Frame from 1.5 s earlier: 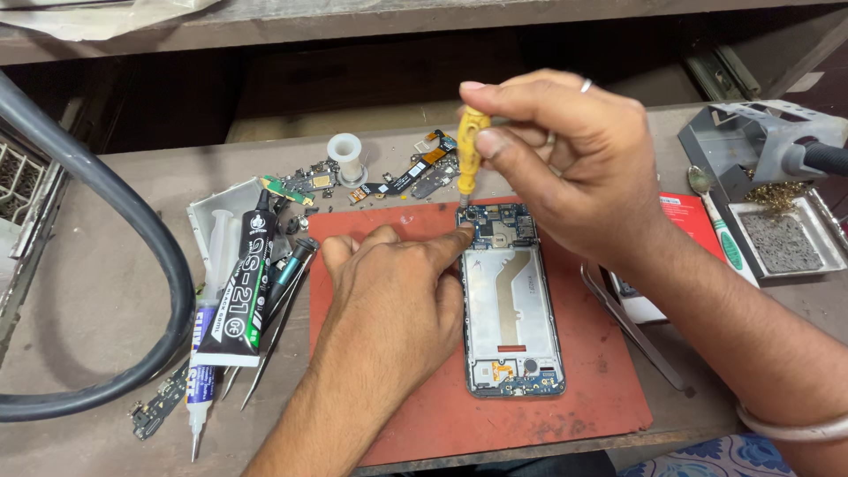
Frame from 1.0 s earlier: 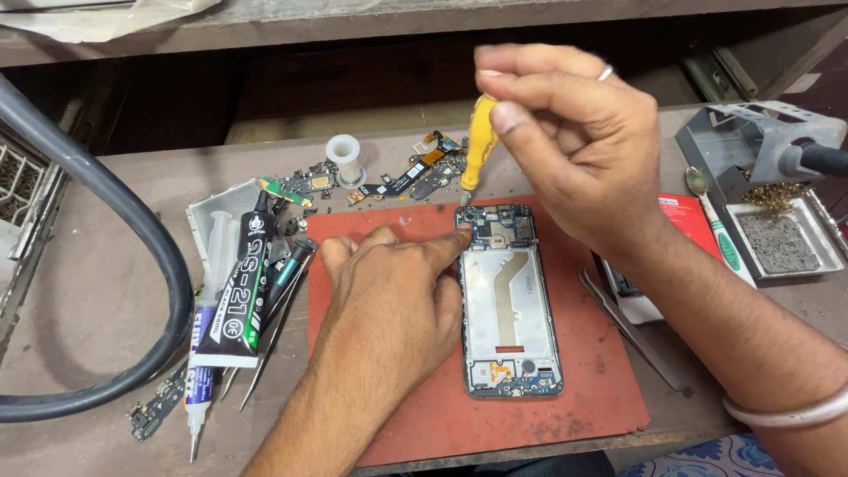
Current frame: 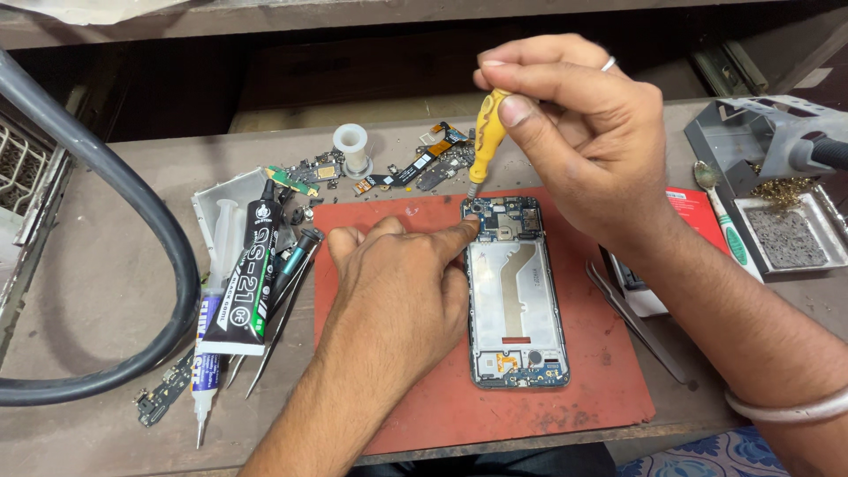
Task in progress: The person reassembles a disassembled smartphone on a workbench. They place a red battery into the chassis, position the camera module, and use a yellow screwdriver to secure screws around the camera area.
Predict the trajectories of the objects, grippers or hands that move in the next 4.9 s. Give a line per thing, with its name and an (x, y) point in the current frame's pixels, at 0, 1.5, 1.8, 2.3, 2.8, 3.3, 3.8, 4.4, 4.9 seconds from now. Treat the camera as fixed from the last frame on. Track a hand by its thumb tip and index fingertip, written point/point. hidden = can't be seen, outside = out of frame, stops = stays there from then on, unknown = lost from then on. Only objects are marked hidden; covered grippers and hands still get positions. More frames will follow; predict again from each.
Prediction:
yellow screwdriver: (486, 140) (483, 145) (481, 143) (488, 140) (487, 144) (490, 155) (484, 146) (502, 154) (550, 115)
right hand: (511, 108)/(494, 78) (497, 126)/(496, 94) (499, 116)/(484, 89) (509, 111)/(494, 85) (507, 111)/(495, 86) (497, 124)/(503, 91) (501, 128)/(489, 101) (507, 110)/(521, 101) (561, 111)/(588, 88)

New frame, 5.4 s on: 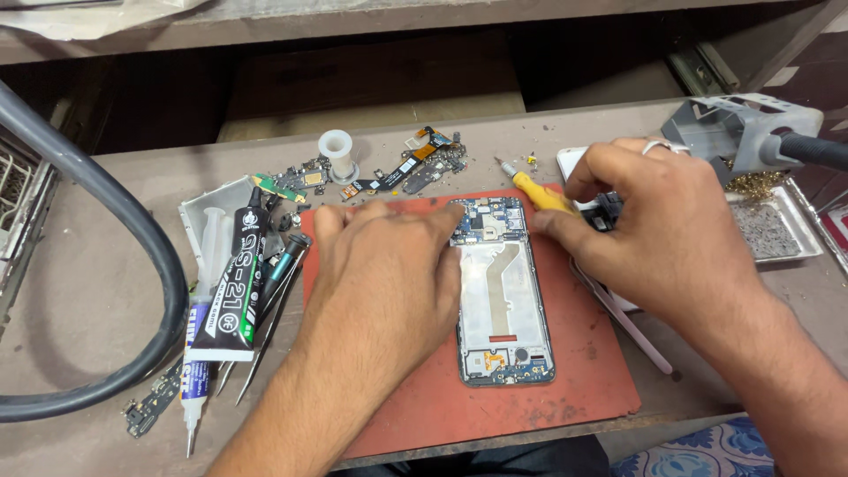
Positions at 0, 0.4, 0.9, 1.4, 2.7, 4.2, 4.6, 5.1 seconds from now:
open smartphone chassis: (502, 291) (502, 291) (503, 294) (499, 305) (520, 285) stops
curved silver tweezers: (624, 319) (588, 283) (615, 294) (580, 252) (595, 222) (609, 217) stops
left hand: (451, 257)/(449, 220) (498, 258)/(479, 200) (500, 259)/(476, 207) (486, 252)/(472, 194) (518, 237)/(529, 181) (525, 240)/(533, 179) (523, 242)/(535, 182) (525, 237)/(529, 174)
right hand: (539, 215)/(583, 197) (586, 306)/(609, 284) (622, 253)/(614, 256) (579, 269)/(575, 249) (569, 235)/(547, 243) (566, 232)/(552, 234) (570, 237)/(556, 235) (570, 239)/(554, 238)

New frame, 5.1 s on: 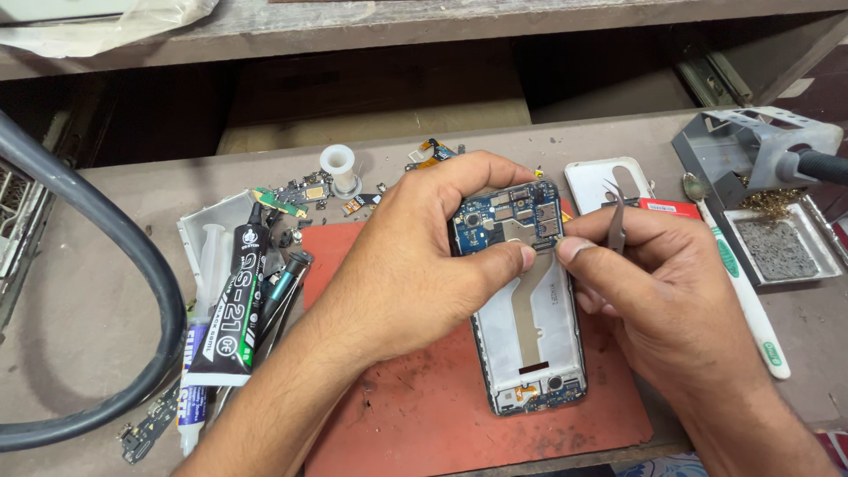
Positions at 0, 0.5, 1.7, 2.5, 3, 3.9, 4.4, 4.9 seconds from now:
open smartphone chassis: (523, 299) (518, 299) (495, 296) (495, 295) (492, 296) (493, 297) (499, 302) (499, 302)
curved silver tweezers: (616, 232) (609, 239) (577, 233) (564, 272) stops
red phone battery: (672, 211) (672, 211) (672, 211) (672, 211) (672, 211) (672, 211) (677, 247) (685, 248)
left hand: (530, 254)/(534, 188) (522, 255)/(525, 195) (454, 237)/(450, 190) (449, 265)/(439, 216) (447, 270)/(450, 228) (468, 295)/(449, 223) (492, 260)/(489, 201) (450, 271)/(480, 214)
right hand: (576, 254)/(559, 252) (572, 267)/(553, 245) (576, 247)/(587, 218) (541, 292)/(557, 283) (534, 312)/(536, 305) (583, 312)/(587, 296) (640, 272)/(659, 222) (673, 302)/(689, 243)

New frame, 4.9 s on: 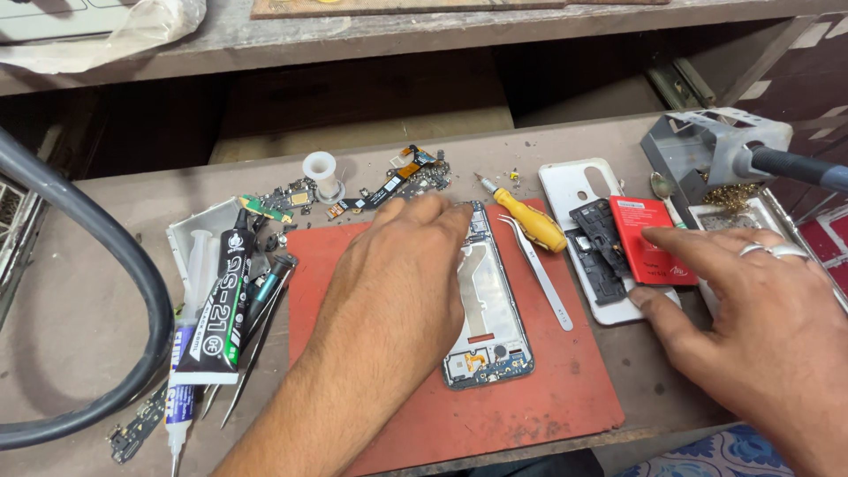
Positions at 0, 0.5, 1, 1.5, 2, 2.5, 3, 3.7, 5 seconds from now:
red phone battery: (652, 241) (674, 206) (633, 262) (551, 262) (507, 236) (501, 234) (504, 231) (523, 236) (472, 297)
left hand: (431, 270)/(459, 215) (414, 270)/(451, 219) (421, 233)/(446, 194) (481, 278)/(479, 245) (464, 248)/(469, 231) (461, 243)/(468, 226) (449, 246)/(450, 230) (436, 243)/(440, 212) (433, 272)/(426, 224)
right hand: (646, 295)/(660, 237) (730, 224)/(722, 214) (702, 245)/(667, 238) (575, 291)/(580, 220) (536, 287)/(553, 222) (536, 274)/(531, 242) (550, 278)/(559, 248) (560, 257)/(572, 233) (523, 346)/(494, 321)

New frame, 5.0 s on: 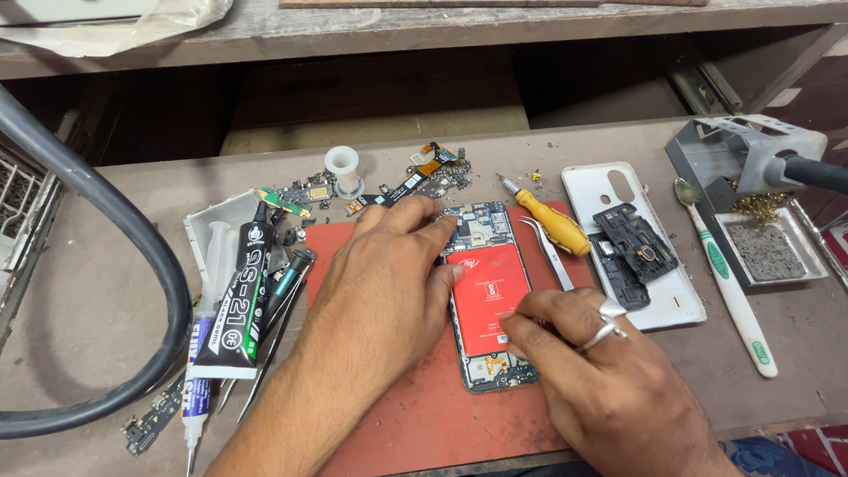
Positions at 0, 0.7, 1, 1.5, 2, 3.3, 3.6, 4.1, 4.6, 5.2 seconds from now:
left hand: (451, 271)/(445, 223) (451, 275)/(468, 244) (441, 278)/(466, 246) (429, 274)/(436, 229) (440, 272)/(442, 233) (470, 304)/(440, 234) (470, 300)/(438, 237) (498, 349)/(464, 258) stops
right hand: (540, 349)/(512, 323) (526, 363)/(493, 290) (520, 347)/(483, 285) (533, 345)/(492, 297) (533, 345)/(498, 307) (578, 342)/(529, 327) (596, 323)/(554, 286) (557, 317)/(561, 288) (574, 302)/(591, 299) (629, 274)/(659, 234)

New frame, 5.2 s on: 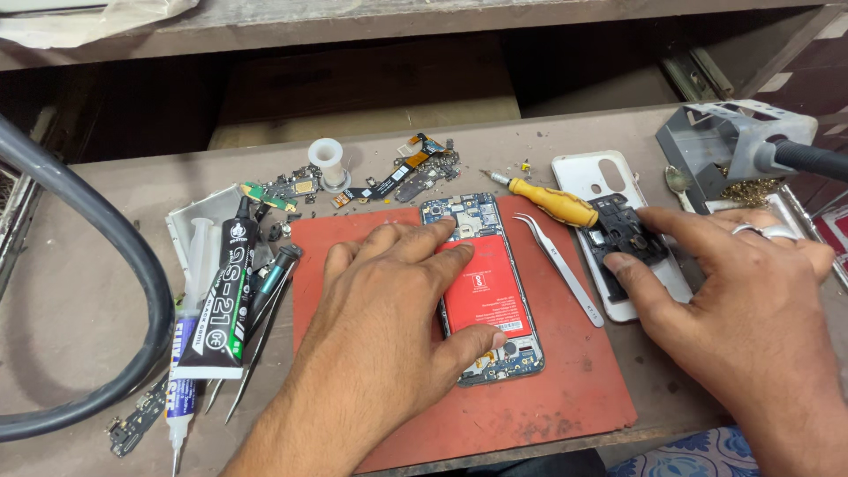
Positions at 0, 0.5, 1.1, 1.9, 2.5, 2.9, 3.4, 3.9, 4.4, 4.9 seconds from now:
black plastic motherboard cover: (627, 231) (688, 181) (640, 203) (531, 266) (497, 267) (473, 255) (362, 243) (379, 277) hidden hidden
small camera module: hidden hidden hidden (564, 266) (542, 259) (572, 258) (544, 243) (483, 220) (469, 215) (465, 229)
left hand: (488, 348)/(460, 254) (488, 346)/(458, 247) (490, 345)/(460, 253) (509, 282)/(522, 239) (482, 282)/(515, 235) (463, 273)/(477, 228) (344, 255)/(341, 199) (377, 275)/(350, 238) (424, 272)/(432, 226) (426, 278)/(439, 240)
right hand: (622, 264)/(652, 223) (727, 206)/(727, 208) (680, 229)/(697, 212) (569, 284)/(590, 234) (544, 279)/(544, 227) (591, 257)/(586, 248) (563, 248)/(544, 231) (496, 224)/(485, 215) (485, 214)/(473, 202) (483, 231)/(469, 222)

